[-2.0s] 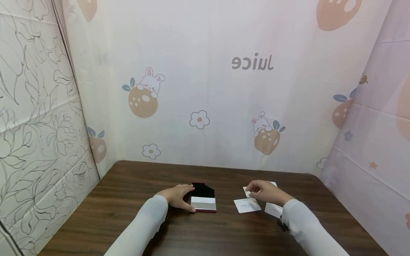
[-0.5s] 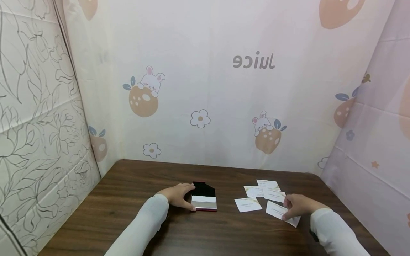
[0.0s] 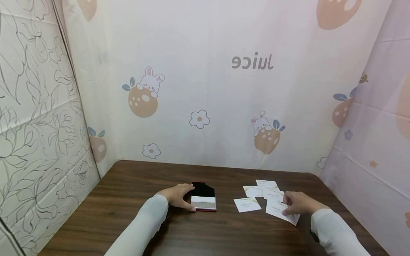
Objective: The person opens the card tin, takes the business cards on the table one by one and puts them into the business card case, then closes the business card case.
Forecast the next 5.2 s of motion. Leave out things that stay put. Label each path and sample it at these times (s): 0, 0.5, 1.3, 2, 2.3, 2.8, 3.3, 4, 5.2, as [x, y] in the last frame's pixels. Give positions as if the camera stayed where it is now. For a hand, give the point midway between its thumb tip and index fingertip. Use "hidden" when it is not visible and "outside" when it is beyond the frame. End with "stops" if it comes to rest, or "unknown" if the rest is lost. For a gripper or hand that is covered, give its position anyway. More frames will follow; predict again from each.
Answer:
white business card: [277, 209] [277, 208] [272, 205] [245, 194] [232, 191] [213, 191] [204, 193] [203, 197] [203, 200]
right hand: [292, 210] [292, 207] [286, 202] [257, 189] [243, 186] [225, 185] [215, 188] [214, 193] [214, 200]

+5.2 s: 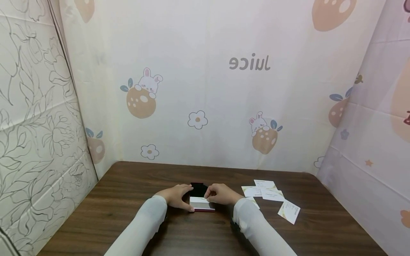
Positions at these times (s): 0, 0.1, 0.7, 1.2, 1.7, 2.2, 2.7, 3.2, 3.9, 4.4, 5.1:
white business card: [253, 203] [253, 203] [253, 203] [253, 203] [246, 203] [247, 204] [247, 205] [247, 204] [244, 202] [237, 197] [213, 189]
right hand: [213, 201] [213, 201] [220, 197] [246, 200] [253, 205] [254, 206] [254, 207] [253, 205] [251, 197] [245, 191] [222, 184]

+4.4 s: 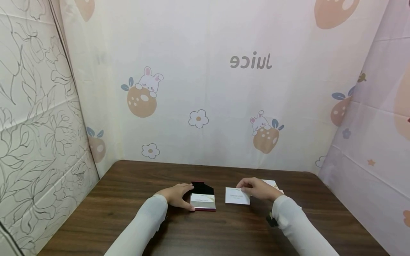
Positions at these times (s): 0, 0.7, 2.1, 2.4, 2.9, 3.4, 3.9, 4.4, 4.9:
white business card: [238, 196] [214, 189] [203, 196] [203, 197] stops
right hand: [246, 190] [222, 183] [211, 192] [211, 195] [211, 199] [211, 200] [215, 198] [240, 191] [266, 191]

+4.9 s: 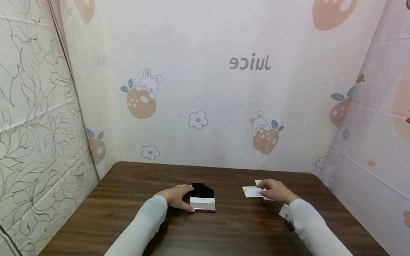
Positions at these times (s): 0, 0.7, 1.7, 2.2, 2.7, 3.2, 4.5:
white business card: [268, 198] [273, 195] [273, 195] [273, 194] [271, 193] [272, 193] [220, 188]
right hand: [266, 192] [281, 194] [283, 197] [286, 193] [287, 189] [287, 190] [233, 184]

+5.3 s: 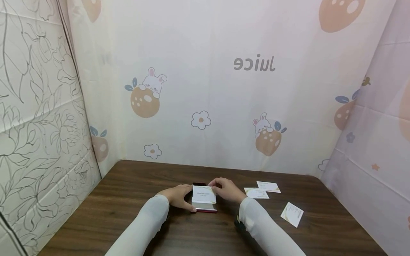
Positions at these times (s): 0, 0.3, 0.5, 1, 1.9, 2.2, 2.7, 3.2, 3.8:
right hand: [217, 189] [216, 190] [216, 192] [217, 195] [216, 201] [215, 201] [219, 198] [238, 194] [268, 187]

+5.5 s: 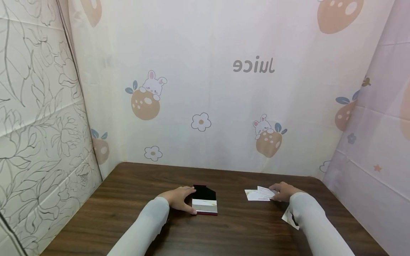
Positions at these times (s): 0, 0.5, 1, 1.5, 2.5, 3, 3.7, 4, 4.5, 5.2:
white business card: hidden [270, 197] [270, 196] [270, 196] [268, 194] [248, 190] [215, 189] [208, 192] [204, 196] [204, 200]

